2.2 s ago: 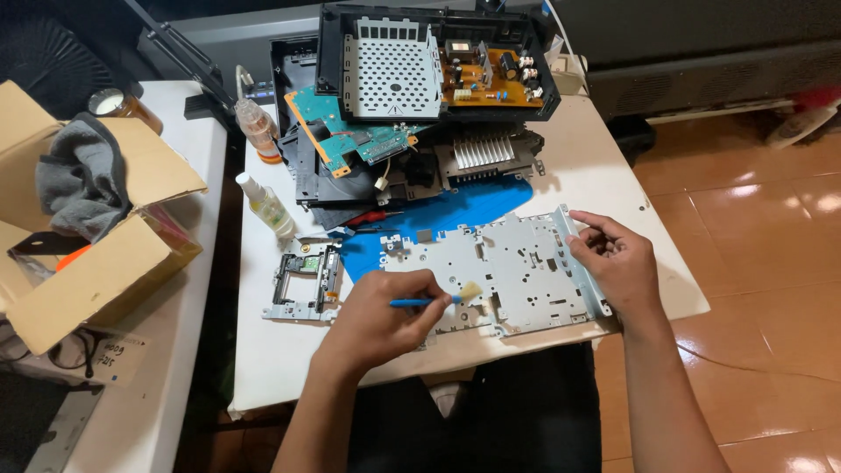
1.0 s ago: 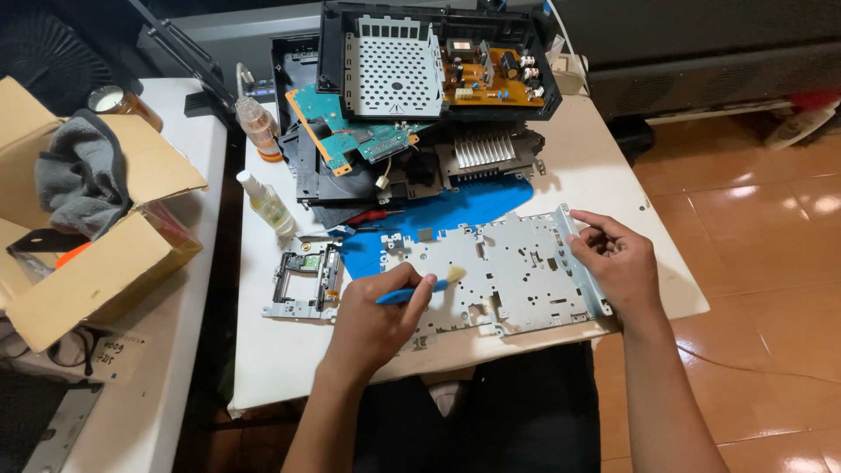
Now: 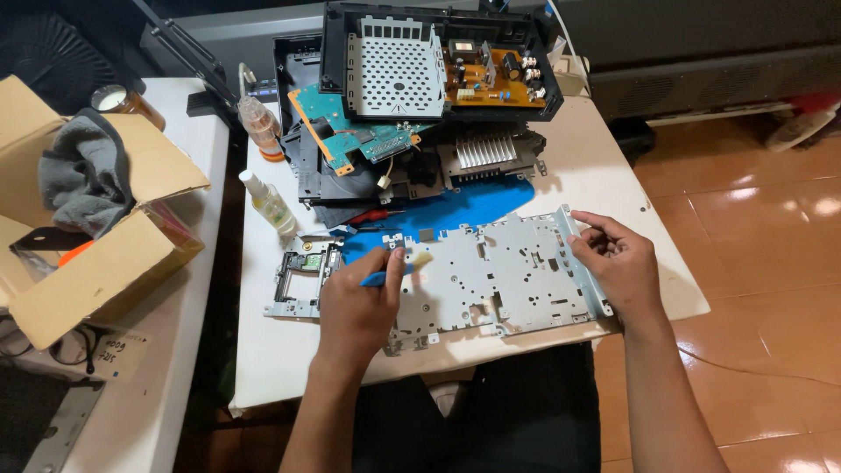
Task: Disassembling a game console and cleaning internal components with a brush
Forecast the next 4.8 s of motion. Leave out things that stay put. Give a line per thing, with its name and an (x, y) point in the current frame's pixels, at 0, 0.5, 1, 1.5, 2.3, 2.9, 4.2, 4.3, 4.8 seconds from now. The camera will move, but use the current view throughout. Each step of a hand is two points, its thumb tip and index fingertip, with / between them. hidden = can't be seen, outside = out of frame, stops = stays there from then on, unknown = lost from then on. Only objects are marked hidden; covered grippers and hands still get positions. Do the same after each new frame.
small blue-handled brush: (396, 272) (380, 266) (389, 259) (376, 261) (378, 305) (376, 309) (413, 277) (403, 294) (381, 297)
left hand: (399, 253)/(394, 282) (390, 235)/(397, 272) (390, 230)/(391, 265) (375, 232)/(385, 262) (388, 276)/(391, 313) (384, 280)/(385, 320) (438, 266)/(392, 307) (426, 280)/(397, 322) (405, 270)/(396, 308)

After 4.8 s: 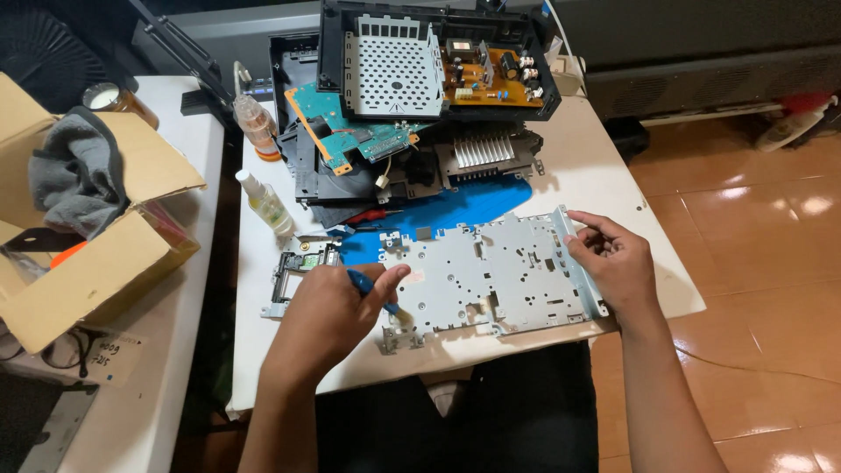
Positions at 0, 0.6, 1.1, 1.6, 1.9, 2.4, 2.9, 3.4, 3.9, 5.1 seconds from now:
small blue-handled brush: (378, 297) (375, 299) (388, 303) (376, 297) (362, 289) (366, 281) (374, 267) (402, 260) (423, 253) (445, 292)
left hand: (402, 270)/(393, 308) (394, 276)/(389, 312) (406, 278)/(402, 318) (391, 275)/(396, 315) (373, 267)/(382, 301) (379, 262)/(387, 292) (390, 246)/(396, 268) (424, 246)/(424, 253) (440, 229)/(440, 252) (470, 275)/(454, 301)

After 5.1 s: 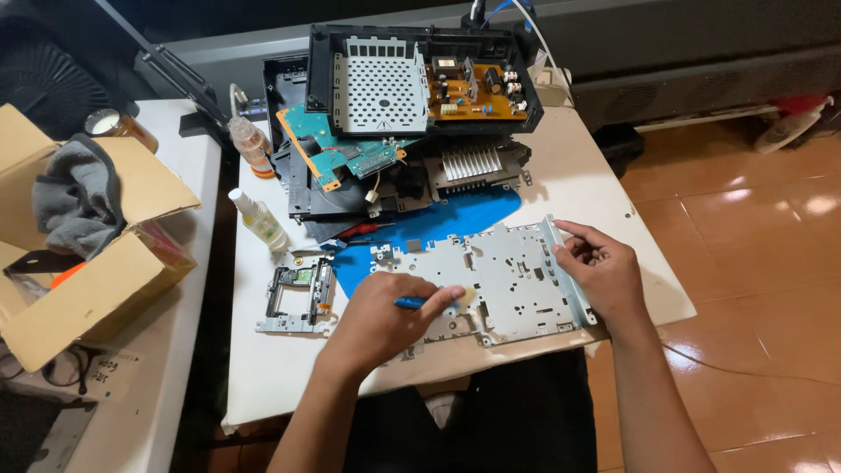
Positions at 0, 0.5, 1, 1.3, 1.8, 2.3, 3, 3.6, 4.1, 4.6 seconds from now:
small blue-handled brush: (434, 304) (406, 311) (451, 313) (457, 308) (490, 293) (465, 271) (459, 255) (476, 258) (498, 264) (510, 261)
left hand: (458, 287)/(444, 312) (420, 279)/(424, 316) (463, 295)/(463, 317) (478, 292)/(469, 317) (522, 275)/(504, 309) (480, 254)/(477, 270) (473, 249)/(470, 251) (487, 251)/(483, 260) (504, 263)/(508, 265) (518, 260)/(519, 265)
right hand: (556, 253)/(558, 225) (555, 253)/(559, 224) (555, 252)/(557, 224) (554, 253)/(557, 225) (553, 252)/(557, 226) (554, 253)/(557, 226) (555, 252)/(556, 225) (564, 248)/(558, 226) (569, 243)/(559, 225) (570, 236)/(558, 219)

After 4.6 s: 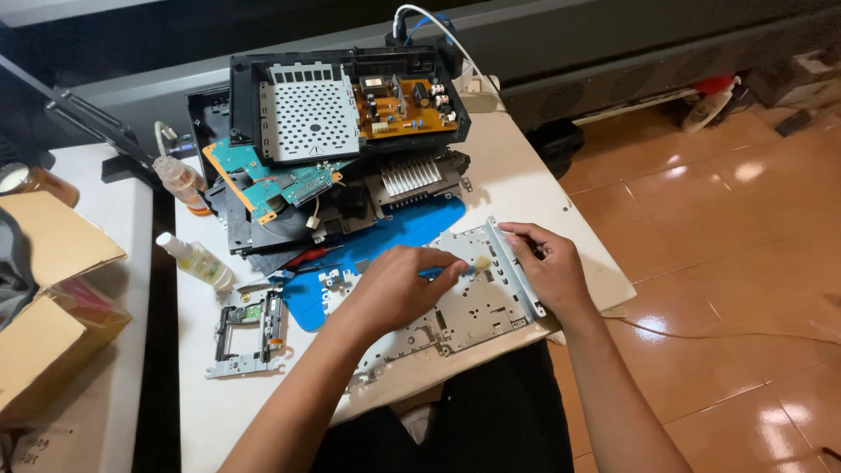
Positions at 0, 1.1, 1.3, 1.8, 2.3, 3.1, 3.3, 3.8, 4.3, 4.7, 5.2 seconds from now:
small blue-handled brush: (455, 271) (495, 320) (481, 286) (467, 316) (461, 330) (288, 357) (304, 359) (265, 360) (275, 300) (302, 315) (293, 321)
large perforated metal shield plate: (436, 298) (436, 295) (434, 295) (435, 293) (437, 295) (434, 299) (435, 298) (430, 317) (437, 295) (437, 301) (433, 306)
left hand: (461, 269)/(465, 273) (506, 319)/(498, 328) (488, 283)/(483, 297) (479, 307)/(451, 330) (479, 323)/(472, 336) (295, 350)/(309, 345) (314, 355)/(324, 341) (266, 356)/(275, 340) (278, 304)/(280, 277) (309, 318)/(305, 292) (304, 326)/(292, 299)
right hand: (512, 237)/(499, 222) (516, 232)/(501, 224) (514, 231)/(501, 224) (512, 233)/(500, 224) (510, 237)/(497, 230) (519, 261)/(494, 236) (525, 267)/(497, 255) (518, 296)/(514, 280) (546, 245)/(538, 229) (520, 244)/(512, 250) (513, 243)/(499, 235)

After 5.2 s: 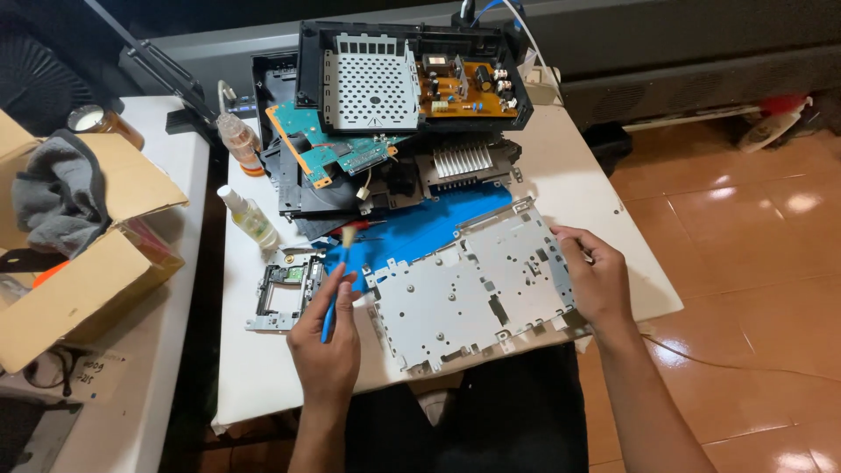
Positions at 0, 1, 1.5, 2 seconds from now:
small blue-handled brush: (336, 285) (366, 293) (360, 281) (342, 301)
left hand: (348, 291)/(338, 264) (381, 268)/(376, 315) (361, 256)/(378, 295) (343, 282)/(360, 311)

